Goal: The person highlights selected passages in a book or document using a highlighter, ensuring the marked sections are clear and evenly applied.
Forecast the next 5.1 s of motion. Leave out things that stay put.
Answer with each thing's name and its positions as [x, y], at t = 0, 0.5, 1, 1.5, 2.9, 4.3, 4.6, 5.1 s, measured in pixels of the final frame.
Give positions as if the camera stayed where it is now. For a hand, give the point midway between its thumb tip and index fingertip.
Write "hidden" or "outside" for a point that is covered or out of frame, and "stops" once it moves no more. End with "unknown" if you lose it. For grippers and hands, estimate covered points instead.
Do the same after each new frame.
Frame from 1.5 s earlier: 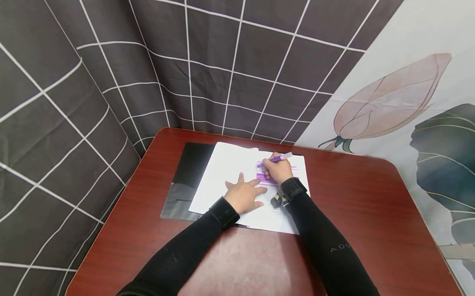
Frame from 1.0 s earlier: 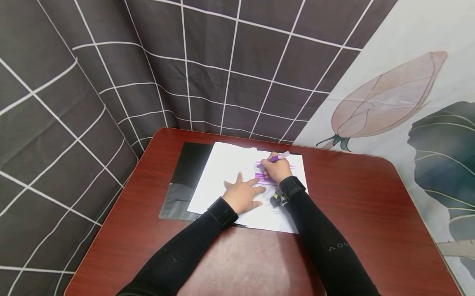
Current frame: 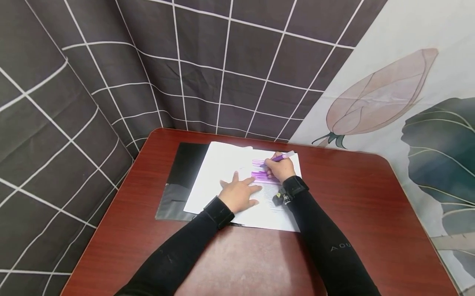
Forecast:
purple highlighter: [281, 158] [285, 158] [289, 160] [294, 160] [306, 162] [293, 162] [275, 160] [272, 159]
right hand: [272, 163] [276, 164] [280, 165] [285, 166] [297, 167] [281, 163] [266, 164] [263, 165]

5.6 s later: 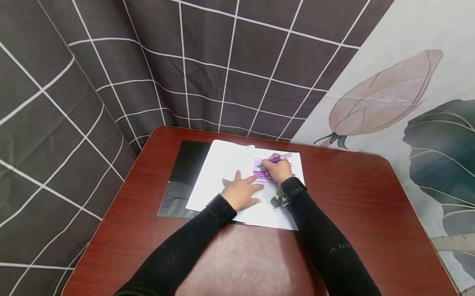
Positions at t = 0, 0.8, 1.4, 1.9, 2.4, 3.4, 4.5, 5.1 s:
purple highlighter: [277, 159] [289, 161] [298, 162] [303, 164] [309, 165] [316, 167] [325, 184] [334, 186]
left hand: [265, 194] [265, 194] [264, 193] [265, 194] [264, 194] [264, 194] [264, 198] [276, 216]
right hand: [268, 164] [279, 166] [287, 167] [293, 168] [299, 169] [306, 170] [317, 174] [329, 174]

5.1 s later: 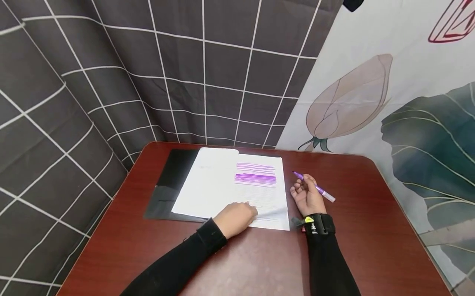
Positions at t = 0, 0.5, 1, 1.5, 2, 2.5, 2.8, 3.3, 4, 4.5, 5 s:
purple highlighter: [314, 187] [313, 185] [306, 183] [304, 183] [304, 183] [305, 184] [304, 184] [303, 183] [269, 168] [259, 168] [259, 168]
white document page with purple highlights: [256, 189] [257, 190] [234, 171] [211, 181] stops
left hand: [258, 219] [254, 215] [222, 180] [201, 197] [192, 195] [183, 199] [187, 201] [248, 202] [252, 203] stops
right hand: [308, 175] [308, 174] [297, 176] [297, 176] [296, 176] [296, 176] [297, 176] [295, 177] [260, 171] [251, 173] [252, 174]

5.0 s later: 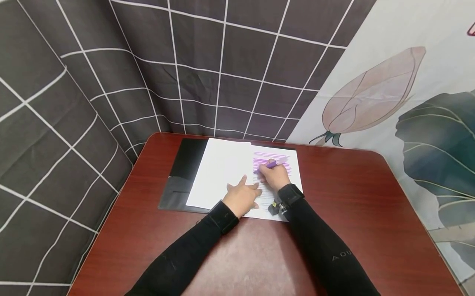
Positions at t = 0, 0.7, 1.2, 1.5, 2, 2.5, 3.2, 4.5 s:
purple highlighter: [272, 164] [280, 166] [284, 166] [287, 166] [292, 167] [296, 167] [303, 168] [313, 170]
right hand: [265, 170] [273, 171] [277, 172] [279, 172] [284, 172] [288, 173] [296, 173] [304, 173]

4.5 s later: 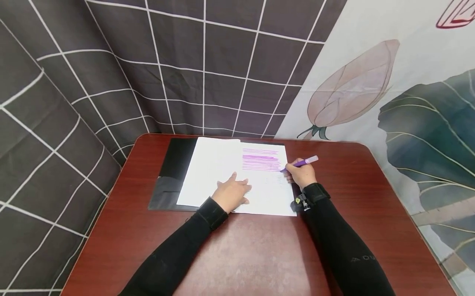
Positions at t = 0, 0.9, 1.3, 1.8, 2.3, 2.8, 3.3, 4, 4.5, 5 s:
purple highlighter: [301, 164] [260, 161] [261, 161] [262, 161] [269, 162] [275, 163] [279, 163] [288, 164] [294, 165] [300, 165]
right hand: [291, 167] [253, 168] [253, 167] [254, 168] [261, 169] [266, 169] [271, 170] [279, 170] [284, 170] [289, 170]

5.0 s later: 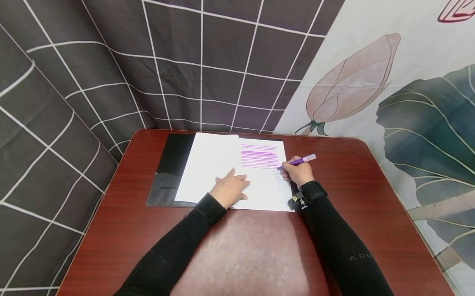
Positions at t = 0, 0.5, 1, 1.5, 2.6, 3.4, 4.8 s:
purple highlighter: [298, 161] [300, 162] [262, 159] [259, 161] [266, 161] [274, 162] [292, 164]
right hand: [288, 166] [289, 165] [255, 164] [250, 167] [258, 168] [264, 168] [281, 169]

